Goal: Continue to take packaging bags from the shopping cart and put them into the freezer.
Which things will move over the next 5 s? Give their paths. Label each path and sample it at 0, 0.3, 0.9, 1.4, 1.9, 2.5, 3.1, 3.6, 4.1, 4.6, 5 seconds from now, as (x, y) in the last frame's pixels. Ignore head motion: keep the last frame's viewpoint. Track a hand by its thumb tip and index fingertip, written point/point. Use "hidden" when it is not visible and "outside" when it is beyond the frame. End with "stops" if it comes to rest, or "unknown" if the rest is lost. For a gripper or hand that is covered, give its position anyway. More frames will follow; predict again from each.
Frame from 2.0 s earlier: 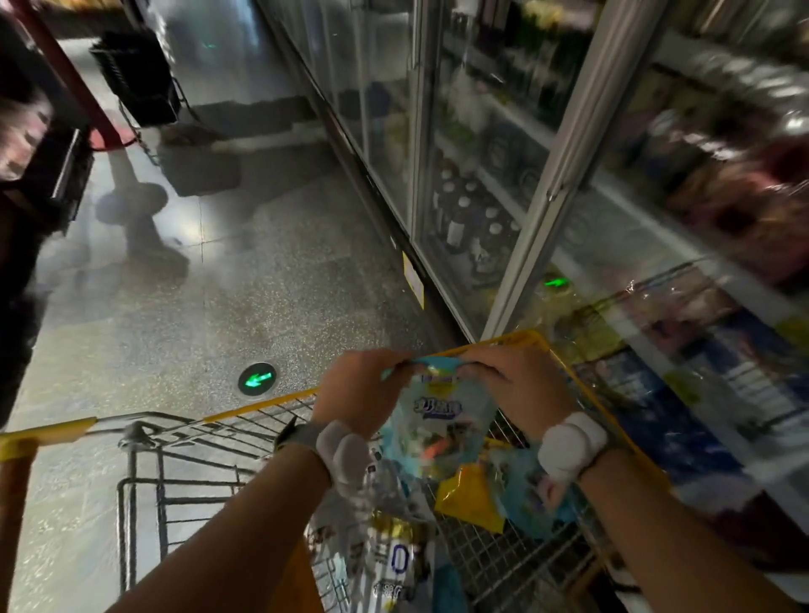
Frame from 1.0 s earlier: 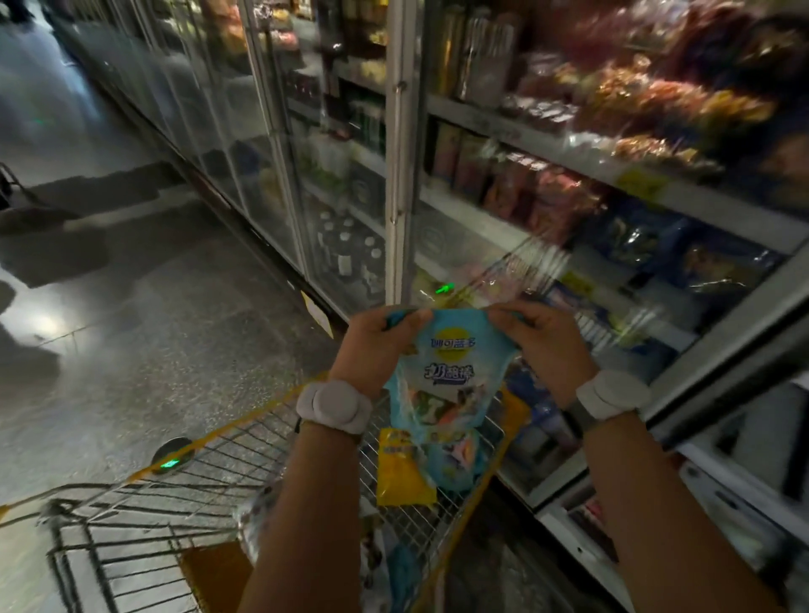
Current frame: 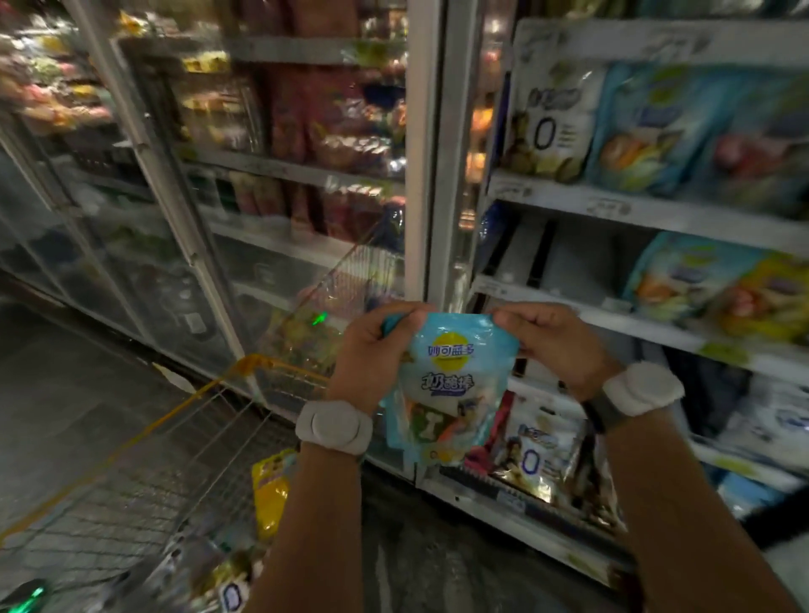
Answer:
light blue cheese stick pouch: (447, 387) (537, 387) (607, 320) (619, 291) (623, 272) (625, 246) (614, 233) (606, 233) (596, 251) stops
left hand: (416, 313)/(430, 311) (508, 309)/(519, 307) (583, 265)/(589, 265) (605, 245)/(613, 243) (607, 236)/(609, 229) (631, 289)/(577, 215) (624, 264)/(569, 207) (618, 257)/(560, 218) (603, 262)/(552, 238) (576, 251)/(553, 236) (581, 252)/(553, 245)
right hand: (497, 315)/(484, 312) (583, 321)/(570, 315) (627, 282)/(625, 272) (618, 260)/(621, 250) (622, 238)/(623, 232) (625, 210)/(626, 205) (619, 203)/(617, 201) (610, 205)/(607, 205) (612, 231)/(610, 226) (611, 205)/(609, 218) (641, 239)/(613, 225)

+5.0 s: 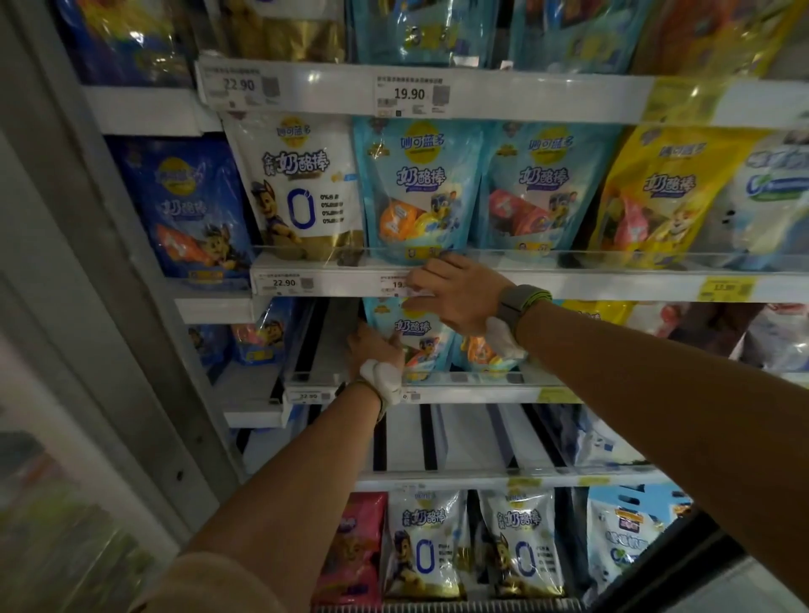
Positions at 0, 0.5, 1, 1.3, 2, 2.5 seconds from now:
light blue cheese stick pouch: (411, 336) (413, 347) (410, 365) (410, 365) hidden hidden
left hand: (399, 331)/(367, 325) (411, 346)/(359, 335) (384, 517)/(345, 496) outside outside outside
right hand: (452, 312)/(419, 302) (450, 350)/(445, 305) (403, 529)/(406, 501) outside/(299, 611) outside outside

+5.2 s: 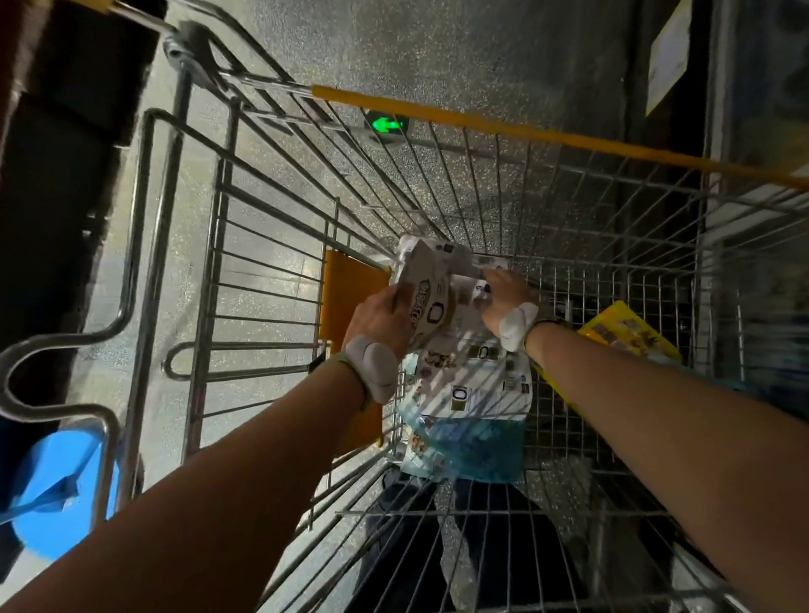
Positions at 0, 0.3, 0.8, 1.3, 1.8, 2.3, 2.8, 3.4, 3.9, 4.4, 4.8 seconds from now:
white and gold cheese stick pouch: (426, 301) (426, 305) (436, 311) (449, 341) (463, 374) (494, 342) (719, 157) hidden hidden hidden hidden
white and gold cheese stick pouch: (463, 341) (468, 336) (524, 343) (525, 355) (531, 344) (554, 286) hidden hidden hidden hidden hidden
left hand: (409, 279)/(415, 292) (406, 286)/(414, 292) (422, 294)/(426, 303) (468, 375)/(486, 357) (475, 346)/(493, 332) (534, 297)/(513, 279) (682, 26)/outside unknown
right hand: (481, 301)/(481, 270) (489, 307)/(478, 294) (564, 312)/(563, 313) (541, 330)/(539, 324) (523, 284)/(514, 294) (544, 275)/(563, 272) outside unknown

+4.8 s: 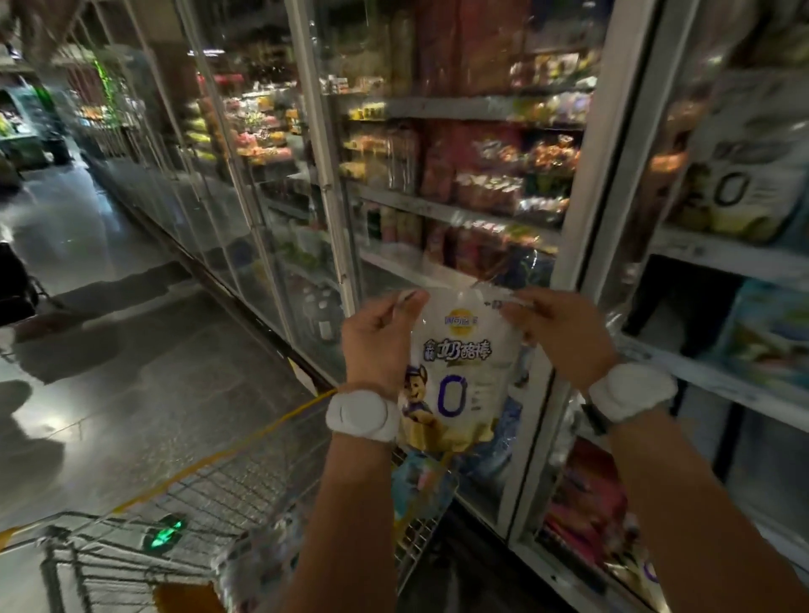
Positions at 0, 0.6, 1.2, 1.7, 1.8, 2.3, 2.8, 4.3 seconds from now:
white and gold cheese stick pouch: (458, 372) (654, 376) (733, 363) (766, 354) (772, 349) (790, 332) (746, 303) (688, 294)
left hand: (423, 294)/(426, 294) (615, 283)/(620, 291) (706, 274)/(713, 275) (739, 271)/(741, 270) (751, 265)/(750, 265) (764, 249)/(772, 256) (671, 258)/(687, 293) (647, 305)/(656, 309)
right hand: (506, 303)/(502, 300) (725, 304)/(715, 293) (748, 290)/(741, 271) (769, 285)/(765, 273) (780, 283)/(774, 273) (792, 267)/(782, 260) (752, 248)/(749, 238) (700, 255)/(702, 256)

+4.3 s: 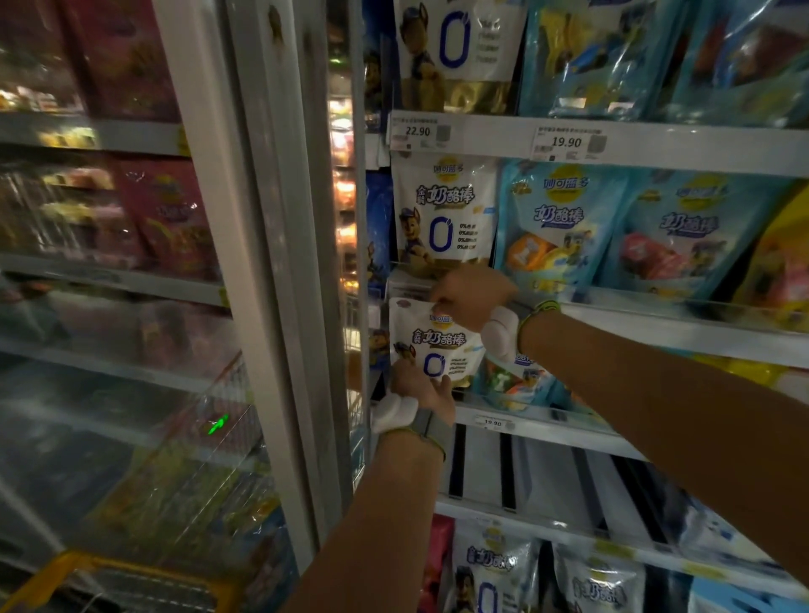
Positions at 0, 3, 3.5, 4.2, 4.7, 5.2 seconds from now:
left hand: (405, 364)/(416, 361) (423, 413)/(427, 413) (310, 569)/(319, 559) outside outside outside
right hand: (434, 307)/(437, 306) (469, 412)/(458, 394) (369, 562)/(359, 566) outside outside outside

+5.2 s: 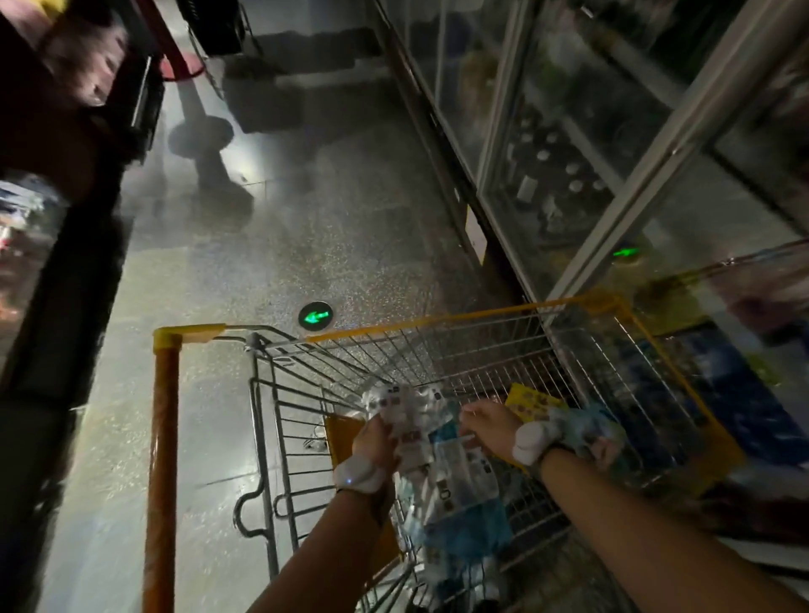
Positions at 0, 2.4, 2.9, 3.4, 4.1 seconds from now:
white and gold cheese stick pouch: (398, 423) (428, 429) (421, 420) (411, 435) (422, 445)
white and gold cheese stick pouch: (460, 478) (460, 478) (460, 478) (454, 473) (497, 434)
left hand: (385, 416)/(398, 421) (415, 420)/(411, 441) (415, 401)/(418, 415) (406, 422)/(403, 444) (407, 430)/(405, 451)
right hand: (465, 416)/(466, 411) (453, 399)/(454, 398) (466, 435)/(469, 437) (474, 454)/(482, 453) (514, 409)/(524, 413)

